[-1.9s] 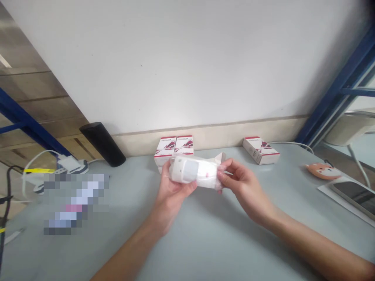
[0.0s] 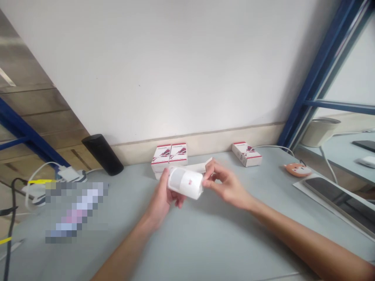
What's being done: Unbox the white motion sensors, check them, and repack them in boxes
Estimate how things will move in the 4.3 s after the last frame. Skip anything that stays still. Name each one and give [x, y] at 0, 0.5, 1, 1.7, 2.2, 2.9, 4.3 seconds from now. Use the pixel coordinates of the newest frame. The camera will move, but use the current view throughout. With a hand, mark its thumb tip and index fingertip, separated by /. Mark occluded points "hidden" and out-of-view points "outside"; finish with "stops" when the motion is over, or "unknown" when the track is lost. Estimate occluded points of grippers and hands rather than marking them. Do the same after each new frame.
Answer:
white motion sensor in plastic bag: [185, 183] [201, 169] [224, 157] [213, 158] [217, 163] [210, 163] hidden
red and white cardboard box: [197, 167] [197, 167] [204, 171] [206, 183] [196, 193] [199, 196] [198, 190]
left hand: [168, 169]/[184, 183] [196, 141]/[196, 164] [211, 173]/[211, 158] [201, 170]/[204, 155] [198, 182]/[202, 162] [194, 178]/[198, 161] [188, 172]/[181, 155]
right hand: [202, 182]/[208, 183] [204, 190]/[199, 165] [234, 171]/[217, 156] [211, 180]/[211, 156] [212, 187]/[212, 168] [211, 183]/[209, 156] [212, 173]/[213, 160]

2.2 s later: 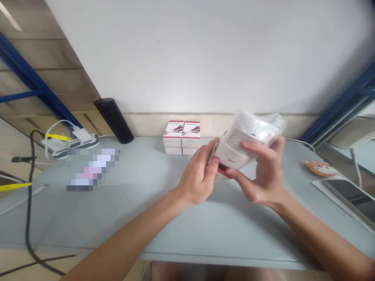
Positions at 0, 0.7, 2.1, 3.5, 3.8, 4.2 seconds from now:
white motion sensor in plastic bag: [245, 142] [232, 142] hidden hidden hidden hidden
red and white cardboard box: [219, 169] [219, 173] [215, 167] [212, 167] [206, 160] [211, 161]
left hand: [216, 159]/[222, 140] [212, 155]/[217, 139] [204, 149]/[196, 131] [212, 162]/[214, 152] [200, 148]/[199, 144] [197, 149]/[203, 139]
right hand: [230, 167]/[241, 146] [230, 164]/[232, 135] [232, 153]/[236, 140] [221, 167]/[220, 162] [216, 171]/[217, 145] [214, 182]/[210, 152]

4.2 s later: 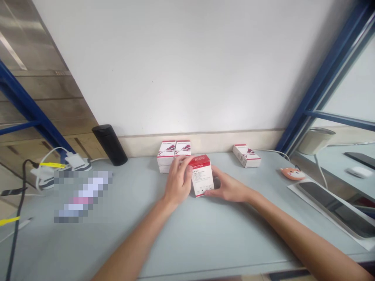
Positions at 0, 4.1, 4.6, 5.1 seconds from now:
red and white cardboard box: [202, 176] [167, 144] stops
right hand: [206, 195]/[201, 167] [257, 146]/[249, 152] [257, 146]/[249, 152] [240, 154]/[247, 149]

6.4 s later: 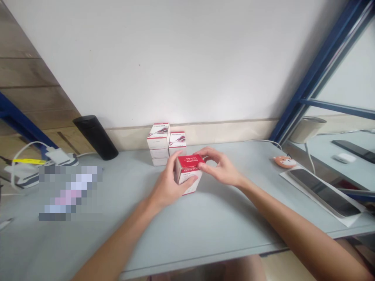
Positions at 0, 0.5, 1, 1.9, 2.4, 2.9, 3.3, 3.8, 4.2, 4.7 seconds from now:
red and white cardboard box: [189, 173] [206, 174] [187, 176] [195, 172] [199, 163] [225, 149] [200, 150] stops
white motion sensor: hidden hidden hidden hidden [224, 142] [232, 140] [203, 159] [203, 165] [199, 172] [196, 176]
clear plastic bag: hidden hidden hidden hidden [225, 142] [232, 141] [206, 155] [212, 156] [218, 144] [213, 145]
left hand: [195, 177]/[182, 153] [201, 187]/[202, 174] [194, 181]/[190, 168] [190, 178]/[197, 176] [190, 170]/[202, 156] [218, 154]/[218, 143] [199, 165]/[201, 162] [194, 163]/[201, 163] [196, 176]/[200, 166] [191, 169]/[203, 173]
right hand: [197, 165]/[194, 160] [204, 148]/[214, 168] [203, 170]/[192, 167] [195, 163]/[196, 166] [234, 137]/[235, 138] [238, 140]/[239, 139] [215, 148]/[213, 146] [221, 139]/[224, 140] [224, 123]/[227, 126] [231, 145]/[227, 143]

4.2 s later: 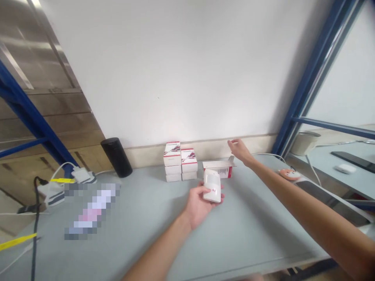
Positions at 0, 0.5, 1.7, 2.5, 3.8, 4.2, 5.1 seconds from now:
white motion sensor: [212, 186] [210, 190] [219, 194] [212, 190] [209, 187] [209, 188] [212, 188]
clear plastic bag: [225, 158] [222, 160] [222, 160] [222, 160] [224, 163] [226, 167] [219, 162]
left hand: [211, 190]/[212, 180] [205, 183]/[216, 186] [213, 186]/[220, 192] [206, 185]/[214, 186] [205, 182]/[211, 180] [205, 182]/[212, 182] [206, 180]/[213, 177]
right hand: [230, 140]/[232, 142] [239, 160]/[235, 158] [257, 149]/[259, 154] [226, 170]/[230, 177] [239, 161]/[236, 161] [239, 165]/[235, 165] [227, 174]/[229, 182]

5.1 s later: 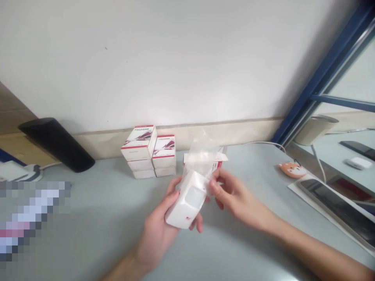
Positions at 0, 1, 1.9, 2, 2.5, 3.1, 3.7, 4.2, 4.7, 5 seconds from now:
white motion sensor: [187, 200] [199, 187] [200, 190] [200, 190] [188, 186] [187, 182] [195, 187] [191, 190] [198, 197] [190, 213]
clear plastic bag: [203, 158] [199, 175] [200, 186] [200, 186] [189, 188] [191, 182] [196, 186] [193, 188] [199, 197] [190, 210]
left hand: [179, 188]/[192, 180] [194, 204]/[195, 184] [198, 204]/[197, 191] [200, 206]/[198, 193] [180, 183]/[191, 176] [188, 193]/[164, 162] [194, 197]/[189, 178] [175, 180]/[189, 174] [181, 182]/[181, 220] [180, 181]/[180, 204]
right hand: [210, 181]/[214, 189] [201, 207]/[196, 190] [201, 212]/[194, 192] [201, 210]/[194, 194] [215, 182]/[210, 173] [211, 178]/[207, 174] [214, 172]/[219, 180] [213, 175]/[217, 185] [222, 193]/[222, 198] [204, 252]/[193, 186]

